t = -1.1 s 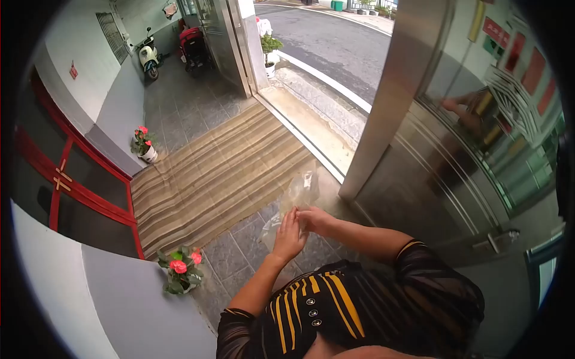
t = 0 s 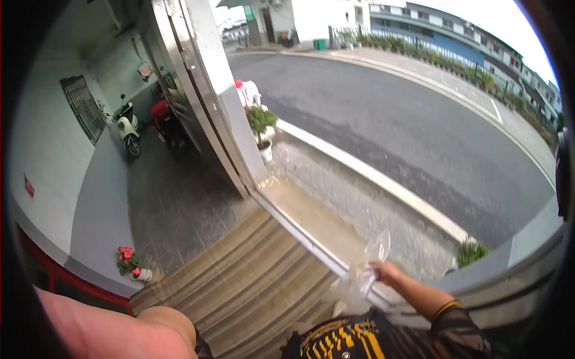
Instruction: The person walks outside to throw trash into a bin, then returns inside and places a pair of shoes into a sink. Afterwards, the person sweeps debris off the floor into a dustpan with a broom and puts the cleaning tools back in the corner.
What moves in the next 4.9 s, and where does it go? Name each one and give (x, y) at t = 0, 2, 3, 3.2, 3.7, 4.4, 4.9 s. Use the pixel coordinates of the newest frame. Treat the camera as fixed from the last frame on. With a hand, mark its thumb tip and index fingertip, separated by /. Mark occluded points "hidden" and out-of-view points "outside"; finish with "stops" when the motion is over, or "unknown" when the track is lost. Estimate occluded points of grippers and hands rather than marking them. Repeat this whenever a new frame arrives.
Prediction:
clear plastic trash bag: (363, 274) (367, 127) (358, 85) (356, 87) (359, 73) (353, 62) (350, 54)
right hand: (372, 267)/(368, 264) (376, 125)/(377, 125) (363, 84)/(363, 84) (361, 85)/(361, 86) (361, 71)/(362, 72) (350, 62)/(352, 64) (352, 53)/(352, 53)

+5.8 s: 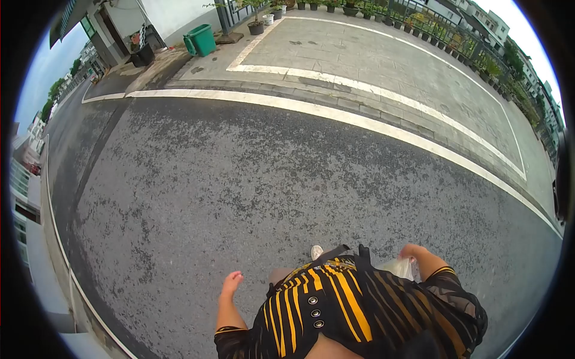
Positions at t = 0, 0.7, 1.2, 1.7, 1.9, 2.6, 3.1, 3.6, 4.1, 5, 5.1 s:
clear plastic trash bag: (400, 268) (297, 140) (263, 67) (229, 48) (222, 51) (197, 19) (182, 18) hidden hidden hidden hidden
left hand: (238, 276)/(239, 273) (169, 150)/(169, 150) (179, 127)/(180, 129) (161, 113)/(162, 116) (154, 76)/(154, 78) (166, 68)/(167, 71) (167, 69)/(168, 73) (176, 93)/(177, 97) (178, 106)/(179, 108) (208, 149)/(211, 151) (202, 173)/(206, 176)
right hand: (399, 260)/(402, 261) (318, 151)/(320, 154) (278, 71)/(279, 73) (244, 49)/(243, 51) (234, 52)/(235, 53) (200, 13)/(201, 12) (194, 44)/(195, 45) (182, 53)/(183, 54) (150, 87)/(151, 87) (129, 184)/(128, 180) (131, 188)/(130, 187)

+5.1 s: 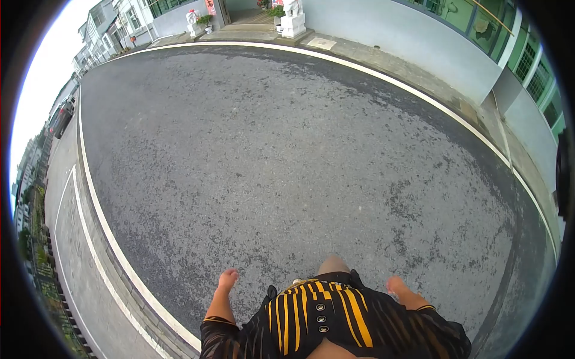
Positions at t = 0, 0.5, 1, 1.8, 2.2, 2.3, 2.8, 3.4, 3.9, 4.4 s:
left hand: (235, 274)/(236, 271) (250, 205)/(251, 206) (218, 156)/(218, 158) (222, 85)/(224, 88) (210, 59)/(210, 61) (213, 46)/(213, 47) (216, 47)/(216, 49) (212, 28)/(211, 29) (222, 24)/(222, 25) (219, 23)/(219, 23)
right hand: (386, 283)/(389, 284) (370, 132)/(375, 139) (324, 106)/(325, 109) (287, 36)/(287, 38) (275, 47)/(276, 48) (275, 48)/(276, 50) (266, 19)/(266, 21) (256, 26)/(256, 27) (260, 12)/(260, 13) (256, 11)/(256, 12)

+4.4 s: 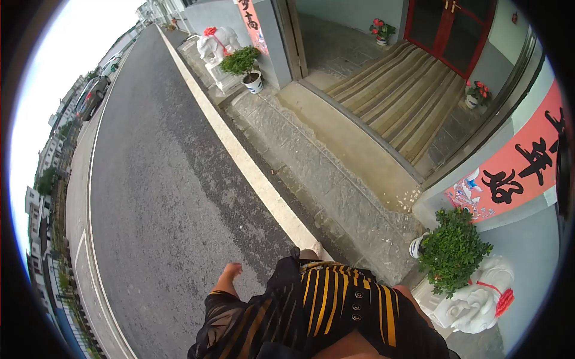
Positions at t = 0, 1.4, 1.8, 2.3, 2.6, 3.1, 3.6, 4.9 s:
left hand: (241, 266)/(243, 267) (396, 52)/(397, 54) (424, 64)/(422, 66) (438, 62)/(436, 62) (475, 73)/(473, 73) (504, 110)/(503, 112) (514, 116)/(513, 117) (559, 204)/(558, 205)
right hand: (394, 288)/(392, 287) (446, 125)/(444, 128) (465, 108)/(464, 109) (485, 121)/(484, 122) (494, 127)/(492, 127) (522, 157)/(521, 157) (535, 169)/(534, 170) (553, 232)/(552, 232)

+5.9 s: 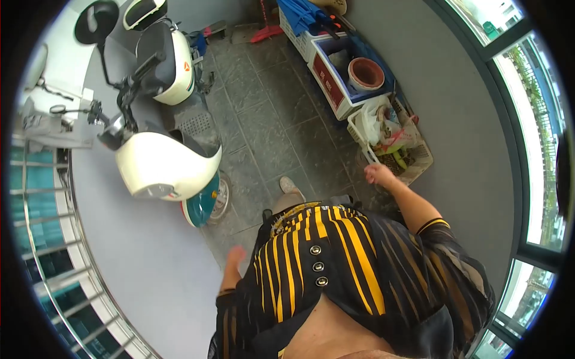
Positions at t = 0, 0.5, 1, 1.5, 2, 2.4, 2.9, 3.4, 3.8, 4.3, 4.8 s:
red broom with wooden handle: (264, 16) (264, 16) (264, 16) (264, 16) (264, 16) outside outside outside outside outside (267, 11)
gray long-handled dustpan: (243, 33) (243, 33) (243, 33) (243, 33) (243, 33) (243, 33) (243, 33) (248, 26) (254, 31) (272, 58) (288, 71)
left hand: (245, 252)/(247, 252) (242, 80)/(244, 78) (223, 85)/(226, 87) (202, 30)/(204, 30) (212, 24)/(214, 27) (221, 6)/(221, 9) outside outside outside (250, 9)/(256, 10) (263, 10)/(272, 12)
right hand: (369, 172)/(366, 172) (356, 145)/(356, 150) (334, 41)/(333, 44) (276, 12)/(276, 15) outside outside outside outside outside outside (266, 10)/(278, 9)

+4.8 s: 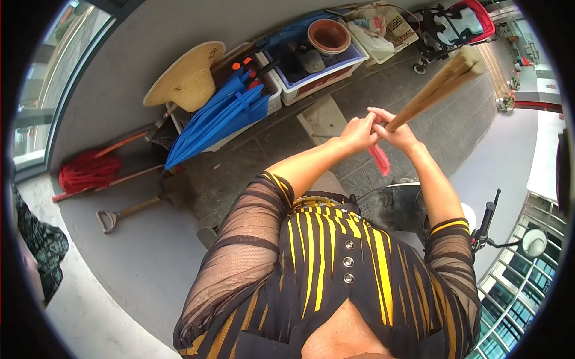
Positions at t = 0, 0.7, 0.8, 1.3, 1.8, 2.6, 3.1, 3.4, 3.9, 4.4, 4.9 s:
red broom with wooden handle: (395, 124) (420, 157) (420, 167) (418, 167) (421, 164) (438, 170) (446, 187) (440, 193) (457, 180) (475, 166) (488, 151)
gray long-handled dustpan: (323, 123) (369, 127) (371, 128) (365, 126) (362, 117) (406, 136) (422, 150) (425, 153) (441, 161) (463, 140) (476, 129)
pair of dark muddy shoes: (302, 61) (302, 61) (302, 61) (302, 61) (307, 57) (418, 61) (462, 66) (478, 76) (491, 77) (500, 67) (498, 61)
left hand: (376, 133)/(374, 121) (304, 78)/(305, 77) (303, 74)/(304, 72) (297, 64)/(296, 57) (319, 47)/(308, 50) (427, 36)/(422, 47) (471, 54)/(466, 60) (486, 69)/(482, 73) (499, 77)/(493, 74) (506, 65)/(502, 65) (504, 61)/(500, 60)
right hand: (376, 128)/(372, 112) (413, 121)/(413, 120) (413, 122)/(414, 120) (408, 111)/(409, 109) (416, 109)/(418, 108) (463, 134)/(463, 135) (475, 146)/(475, 149) (478, 151)/(478, 155) (491, 145)/(489, 148) (501, 133)/(500, 135) (509, 120)/(508, 122)

